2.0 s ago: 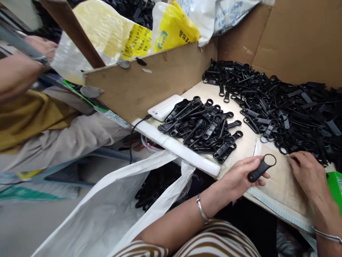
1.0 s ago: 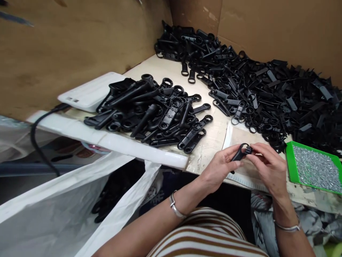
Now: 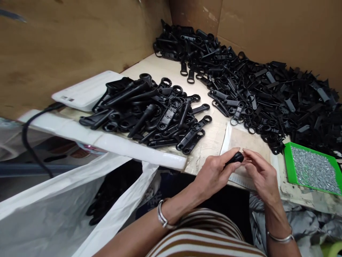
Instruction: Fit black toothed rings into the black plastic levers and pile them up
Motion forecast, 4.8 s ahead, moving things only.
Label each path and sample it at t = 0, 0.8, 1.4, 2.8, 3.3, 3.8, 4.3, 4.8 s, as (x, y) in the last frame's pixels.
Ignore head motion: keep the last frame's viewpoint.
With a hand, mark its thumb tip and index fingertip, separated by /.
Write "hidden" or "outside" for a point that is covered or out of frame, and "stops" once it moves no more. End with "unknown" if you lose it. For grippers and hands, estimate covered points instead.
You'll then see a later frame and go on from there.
black plastic lever: (234, 158) (136, 79) (150, 79) (137, 101) stops
black plastic lever: hidden (237, 115) (236, 160) (228, 156) (230, 156) (233, 155) (236, 155) (237, 159)
black toothed ring: hidden hidden hidden hidden (263, 132) (252, 145) (241, 149) (241, 153)
black plastic lever: hidden hidden hidden (255, 148) (227, 143) stops
left hand: (238, 165)/(244, 153) (141, 80)/(139, 67) (177, 90)/(172, 70) (236, 154)/(237, 148) (238, 152)/(240, 147) (245, 156)/(244, 146) (245, 164)/(251, 147) (246, 169)/(251, 152)
right hand: (244, 163)/(240, 154) (235, 122)/(237, 129) (246, 163)/(239, 165) (261, 155)/(260, 157) (262, 136)/(260, 129) (254, 148)/(252, 138) (243, 155)/(238, 143) (243, 158)/(238, 148)

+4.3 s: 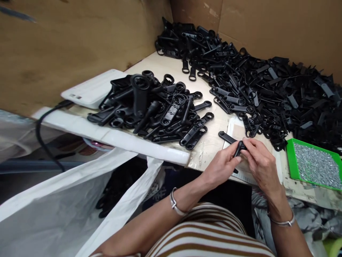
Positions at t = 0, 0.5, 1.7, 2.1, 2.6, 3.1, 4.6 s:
black plastic lever: (238, 151) (239, 154) (136, 77) hidden hidden hidden hidden
black plastic lever: (228, 138) (228, 138) (228, 138) (228, 138) (235, 148) (231, 149) (219, 126)
black toothed ring: hidden hidden (254, 119) (256, 128) (253, 151) (253, 151) hidden
left hand: (247, 159)/(252, 143) (248, 164)/(253, 147) (165, 90)/(162, 76) (211, 124)/(216, 117) (225, 145)/(229, 149) (230, 155)/(239, 147) (210, 137)/(217, 122)
right hand: (245, 151)/(240, 139) (245, 154)/(240, 143) (253, 121)/(252, 121) (261, 134)/(260, 134) (254, 156)/(249, 148) (254, 156)/(253, 147) (250, 139)/(248, 131)

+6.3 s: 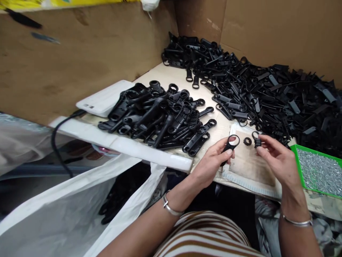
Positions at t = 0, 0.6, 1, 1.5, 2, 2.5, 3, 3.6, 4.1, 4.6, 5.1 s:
black plastic lever: (229, 148) (230, 155) (236, 156) (238, 159) (239, 158) (240, 161) (244, 161) (226, 152) hidden hidden hidden
black toothed ring: (258, 143) (248, 155) (243, 151) (244, 154) (246, 153) (246, 156) (247, 158) hidden hidden hidden hidden
black plastic lever: (256, 138) (256, 138) (256, 138) (256, 138) (256, 138) (256, 138) (256, 138) (256, 138) (256, 138) (261, 142) (254, 157)
black toothed ring: (247, 141) (247, 141) (247, 141) (247, 141) (247, 141) (247, 141) (247, 141) (247, 141) (265, 145) (282, 162) (278, 168)
left hand: (237, 152)/(237, 140) (239, 153)/(242, 148) (243, 166)/(251, 148) (242, 169)/(252, 152) (244, 168)/(252, 151) (243, 171)/(253, 157) (245, 169)/(247, 153) (219, 158)/(225, 142) (197, 129)/(199, 111) (264, 161)/(267, 156) (258, 164)/(249, 151)
right hand: (259, 147)/(257, 137) (247, 161)/(249, 151) (244, 155)/(243, 146) (244, 159)/(244, 152) (245, 157)/(246, 151) (245, 160)/(246, 155) (251, 167)/(250, 158) (241, 154)/(236, 146) (264, 150)/(262, 141) (281, 166)/(283, 157) (277, 175)/(282, 162)

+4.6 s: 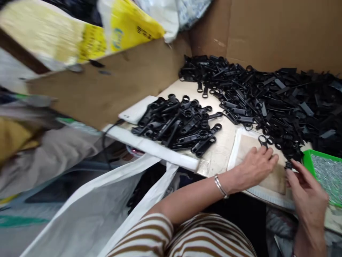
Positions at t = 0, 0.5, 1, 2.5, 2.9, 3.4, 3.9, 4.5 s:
black plastic lever: (263, 144) (257, 159) (275, 182) (247, 195) (253, 194) (238, 162) hidden hidden
black toothed ring: (289, 166) (284, 173) (296, 188) (255, 186) (258, 191) hidden hidden hidden
left hand: (268, 164)/(272, 159) (262, 168)/(253, 154) (267, 186)/(272, 171) (255, 202)/(262, 186) (256, 194)/(258, 176) (238, 164)/(241, 156) (209, 138)/(213, 134) (210, 134)/(212, 129)
right hand: (287, 170)/(291, 161) (282, 179)/(289, 166) (293, 194)/(297, 182) (258, 194)/(255, 182) (254, 196)/(248, 181) (242, 165)/(236, 160) (223, 116)/(220, 105) (247, 129)/(246, 131)

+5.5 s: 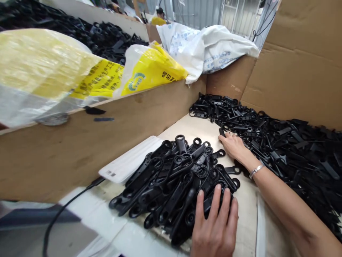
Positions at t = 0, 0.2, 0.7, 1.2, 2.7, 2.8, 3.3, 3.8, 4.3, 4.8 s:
black toothed ring: hidden hidden hidden (291, 215) hidden outside (303, 256) (293, 252) outside hidden
left hand: (236, 212)/(237, 202) (234, 211)/(237, 200) (237, 213)/(240, 200) (263, 237)/(266, 225) outside/(295, 249) outside/(291, 246) outside/(289, 241) outside/(299, 246) outside outside/(280, 240)
right hand: (225, 141)/(221, 141) (240, 154)/(234, 154) (282, 178)/(271, 178) (296, 226)/(288, 212) unknown

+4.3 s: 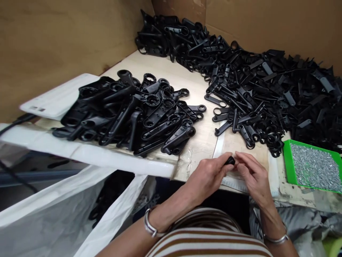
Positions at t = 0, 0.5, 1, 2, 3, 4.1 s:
black plastic lever: hidden (257, 134) (263, 133) (235, 162) (234, 160) (233, 164)
black toothed ring: hidden hidden hidden (258, 155) (239, 155) (234, 162)
left hand: (232, 168)/(237, 160) (204, 153)/(217, 139) (192, 120)/(195, 105) (243, 168)/(244, 155) (241, 167)/(247, 154) (226, 169)/(237, 160)
right hand: (238, 165)/(232, 157) (248, 150)/(246, 142) (273, 142)/(270, 138) (261, 160)/(260, 153) (240, 159)/(237, 152) (234, 163)/(225, 162)

